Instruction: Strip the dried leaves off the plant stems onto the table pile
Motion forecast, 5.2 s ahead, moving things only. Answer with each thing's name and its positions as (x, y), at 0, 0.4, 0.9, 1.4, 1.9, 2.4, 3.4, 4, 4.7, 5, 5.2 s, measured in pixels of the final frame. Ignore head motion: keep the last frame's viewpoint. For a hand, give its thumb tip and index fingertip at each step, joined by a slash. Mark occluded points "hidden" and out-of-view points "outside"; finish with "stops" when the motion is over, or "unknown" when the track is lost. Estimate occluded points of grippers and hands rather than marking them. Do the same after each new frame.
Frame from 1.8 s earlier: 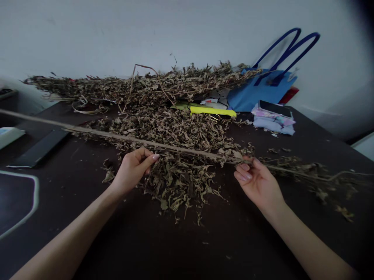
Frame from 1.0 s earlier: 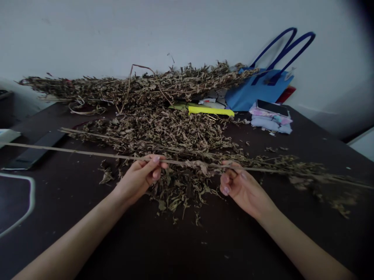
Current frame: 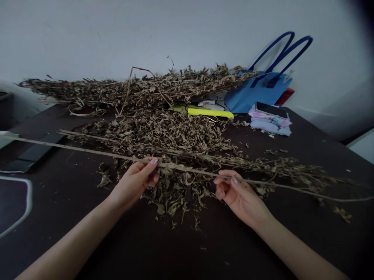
left hand: (160, 161)/(159, 168) (160, 160)/(159, 165) (157, 158)/(159, 169) (158, 161)/(160, 173) (161, 164)/(162, 177) (168, 175)/(159, 186) (168, 185)/(162, 193) (165, 175)/(168, 171) (170, 175)/(175, 170) (168, 177)/(173, 178) (167, 178)/(173, 180)
right hand: (232, 178)/(223, 173) (235, 173)/(225, 172) (237, 177)/(228, 175) (236, 170)/(229, 170) (238, 169)/(232, 169) (236, 170)/(230, 170) (235, 170)/(228, 170) (233, 175)/(226, 174) (229, 182)/(221, 182) stops

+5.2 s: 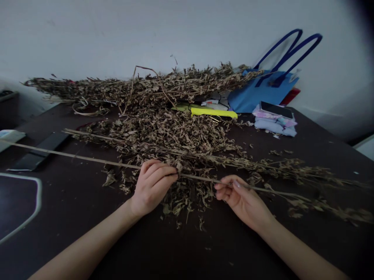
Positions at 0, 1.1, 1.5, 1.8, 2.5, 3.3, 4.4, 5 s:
long dried plant stem: (185, 175) (184, 177) (185, 177) (185, 179) (186, 180) (185, 184) (187, 167) (192, 168)
left hand: (172, 179)/(179, 181) (177, 177)/(179, 178) (166, 169)/(169, 168) (161, 164)/(165, 159) (171, 175)/(173, 176) (164, 168)/(170, 161) (170, 174)/(174, 172) (161, 158)/(161, 162)
right hand: (233, 182)/(224, 182) (226, 183)/(217, 180) (226, 184)/(217, 180) (225, 186)/(217, 183) (230, 183)/(222, 186) (226, 192)/(221, 192) (233, 180)/(229, 178) (220, 208)/(208, 206)

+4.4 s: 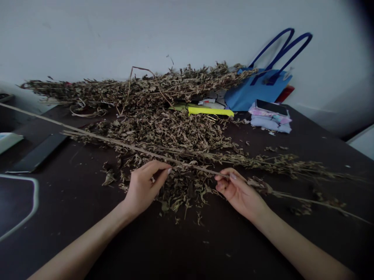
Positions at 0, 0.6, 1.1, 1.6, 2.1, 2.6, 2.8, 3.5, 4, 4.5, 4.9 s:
long dried plant stem: (185, 164) (189, 165) (186, 160) (183, 164) (183, 166) (182, 167) (182, 167) (182, 170) (183, 169) (181, 175) (181, 175)
left hand: (167, 171)/(171, 169) (159, 155)/(159, 160) (148, 149)/(150, 156) (148, 150)/(153, 148) (159, 155)/(163, 160) (157, 154)/(158, 165) (160, 155)/(164, 160) (170, 164)/(169, 173) (169, 164)/(173, 163) (184, 177)/(184, 185) (181, 175)/(179, 187)
right hand: (229, 175)/(225, 174) (216, 202)/(205, 201) (243, 177)/(235, 165) (232, 180)/(227, 177) (231, 182)/(224, 177) (228, 184)/(222, 180) (228, 184)/(220, 181) (229, 187)/(220, 183) (229, 186)/(224, 182) (225, 191)/(220, 188) (224, 192)/(218, 189)

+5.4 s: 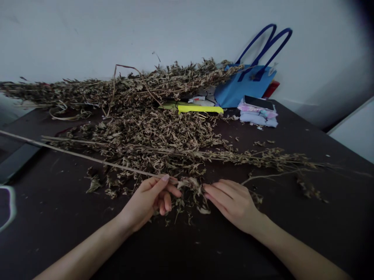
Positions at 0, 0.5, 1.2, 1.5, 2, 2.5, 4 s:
left hand: (171, 175)/(178, 184) (160, 170)/(163, 173) (174, 180)/(176, 189) (176, 185)/(176, 197) (172, 186)/(171, 199) (173, 186)/(173, 184) (179, 186)/(176, 200)
right hand: (209, 195)/(204, 189) (206, 203)/(201, 193) unknown

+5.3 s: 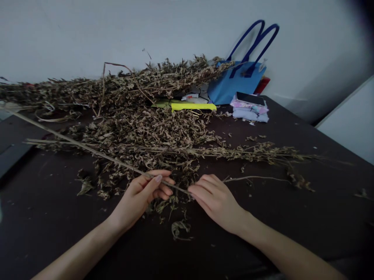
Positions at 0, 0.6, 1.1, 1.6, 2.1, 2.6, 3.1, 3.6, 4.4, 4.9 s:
long dried plant stem: (153, 177) (148, 178) (120, 137) (115, 127) (110, 127) (105, 126) (97, 142) (96, 156) hidden hidden
thin dried twig: hidden hidden (240, 177) (233, 173) (241, 181) (241, 183) stops
left hand: (162, 177)/(170, 173) (165, 180)/(172, 176) (168, 184)/(174, 183) (168, 189)/(175, 188) (168, 187)/(174, 187) (164, 183)/(170, 183) (166, 185)/(173, 184) (173, 207)/(185, 197) (177, 207)/(188, 206) (177, 205)/(187, 202)
right hand: (195, 192)/(189, 194) (191, 198)/(186, 200) (187, 207)/(182, 209) (187, 209)/(187, 215) (189, 207)/(188, 214) (196, 194)/(182, 196) (192, 201)/(183, 192) (188, 215)/(184, 217) unknown

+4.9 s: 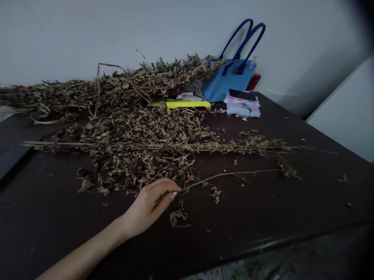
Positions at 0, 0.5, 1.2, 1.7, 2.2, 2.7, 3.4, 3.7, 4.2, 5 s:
thin dried twig: (229, 173) (229, 173) (207, 153) (186, 165) (179, 168) (183, 167) (183, 171) (185, 166) (179, 176) (180, 181)
left hand: (173, 195)/(182, 192) (170, 193)/(178, 187) (159, 175)/(162, 168) (145, 165)/(156, 166) (147, 165)/(149, 170) (150, 169)/(153, 180) (145, 168)/(149, 181) (141, 163)/(145, 172) (151, 171)/(162, 165) (154, 173)/(158, 183)

